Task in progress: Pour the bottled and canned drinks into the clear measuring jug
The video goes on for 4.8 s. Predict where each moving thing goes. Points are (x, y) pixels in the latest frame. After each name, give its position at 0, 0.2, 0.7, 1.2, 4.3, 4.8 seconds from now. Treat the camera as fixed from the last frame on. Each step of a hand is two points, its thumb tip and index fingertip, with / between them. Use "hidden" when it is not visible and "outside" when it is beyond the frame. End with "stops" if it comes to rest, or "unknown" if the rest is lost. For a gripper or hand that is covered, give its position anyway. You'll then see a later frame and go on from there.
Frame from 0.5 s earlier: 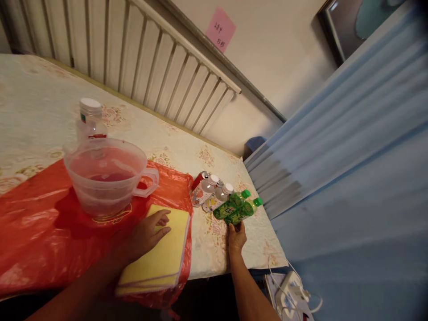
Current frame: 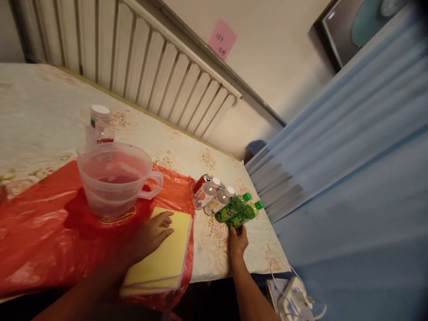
clear bottle with red and white label: (100, 136) (100, 136) (100, 136) (100, 136) (176, 220) (175, 221)
green tea bottle with green cap: (244, 215) (237, 222) stops
left hand: (171, 227)/(173, 216) (168, 229)/(172, 217) (159, 238)/(166, 222) (151, 248)/(159, 228) (157, 246)/(163, 218) (156, 247)/(163, 219)
right hand: (233, 226)/(238, 222) (234, 232)/(237, 229) (211, 196)/(213, 190) (108, 130)/(97, 104) unknown

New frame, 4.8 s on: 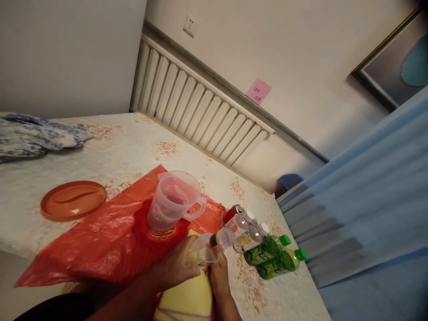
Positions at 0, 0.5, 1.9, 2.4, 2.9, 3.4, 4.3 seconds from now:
clear plastic measuring jug: (173, 202) (173, 202) (173, 202) (172, 201) (204, 175) (224, 178) (219, 182)
clear bottle with red and white label: (207, 247) (207, 248) (203, 253) (201, 254) (203, 245) (190, 226) (173, 204)
left hand: (194, 270)/(202, 242) (193, 271)/(201, 242) (192, 279)/(200, 248) (190, 281)/(197, 251) (191, 269)/(196, 240) unknown
right hand: (210, 248)/(206, 255) (205, 254)/(205, 251) (214, 221)/(214, 216) (197, 194)/(198, 201) (232, 167)/(237, 180) (248, 162)/(256, 173) (229, 159)/(242, 170)

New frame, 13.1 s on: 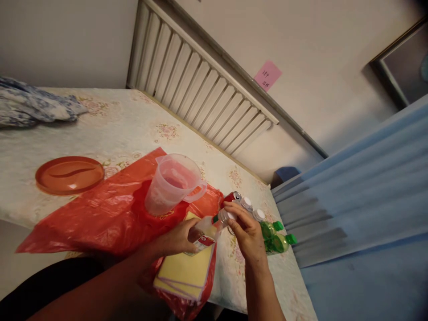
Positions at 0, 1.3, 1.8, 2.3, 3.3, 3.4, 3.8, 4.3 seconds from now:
clear bottle with red and white label: (207, 232) (207, 231) (208, 231) (208, 232) (216, 236) (217, 236) (247, 263) (292, 288)
white bottle cap: (231, 217) (231, 215) (231, 216) (231, 216) (240, 222) (241, 222) (282, 250) (342, 284)
right hand: (229, 218)/(224, 209) (227, 220)/(232, 209) (230, 220)/(230, 209) (227, 221)/(232, 211) (221, 235)/(230, 209) (216, 245)/(224, 218) (226, 276)/(230, 244) (270, 292)/(272, 263)

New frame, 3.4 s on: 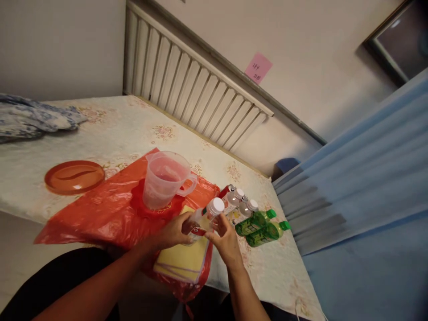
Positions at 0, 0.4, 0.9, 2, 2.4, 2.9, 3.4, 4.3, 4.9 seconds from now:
clear bottle with red and white label: (203, 222) (222, 241) (268, 263) (284, 249) (283, 248) (280, 247) stops
white bottle cap: (217, 206) (245, 224) (301, 252) (307, 243) (306, 241) (302, 239) stops
right hand: (205, 231)/(214, 208) (215, 258)/(219, 230) (260, 273)/(264, 248) (280, 253)/(285, 243) (279, 253)/(283, 243) (271, 257)/(275, 246) (272, 259)/(275, 251) (220, 245)/(228, 221) (210, 238)/(222, 217)

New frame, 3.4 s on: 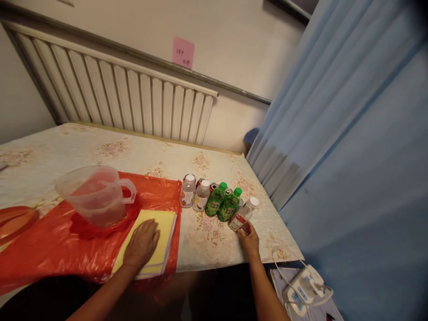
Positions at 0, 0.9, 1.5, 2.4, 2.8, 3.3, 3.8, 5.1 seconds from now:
clear bottle with red and white label: (243, 216) (242, 217) (242, 217) (242, 217) (242, 217) (242, 217) (242, 217) (157, 231)
white bottle cap: (253, 202) (254, 203) (254, 203) (254, 203) (254, 203) (254, 203) (254, 203) (129, 231)
left hand: (158, 231)/(158, 225) (150, 230)/(145, 214) (149, 233)/(144, 214) (150, 233)/(146, 215) (150, 233)/(146, 215) (150, 233)/(147, 216) (152, 230)/(154, 222) (125, 238)/(132, 219)
right hand: (239, 228)/(243, 220) (175, 237)/(181, 212) (172, 234)/(180, 210) (173, 234)/(180, 210) (173, 234)/(180, 210) (173, 234)/(178, 212) (238, 228)/(248, 222) (159, 242)/(156, 221)

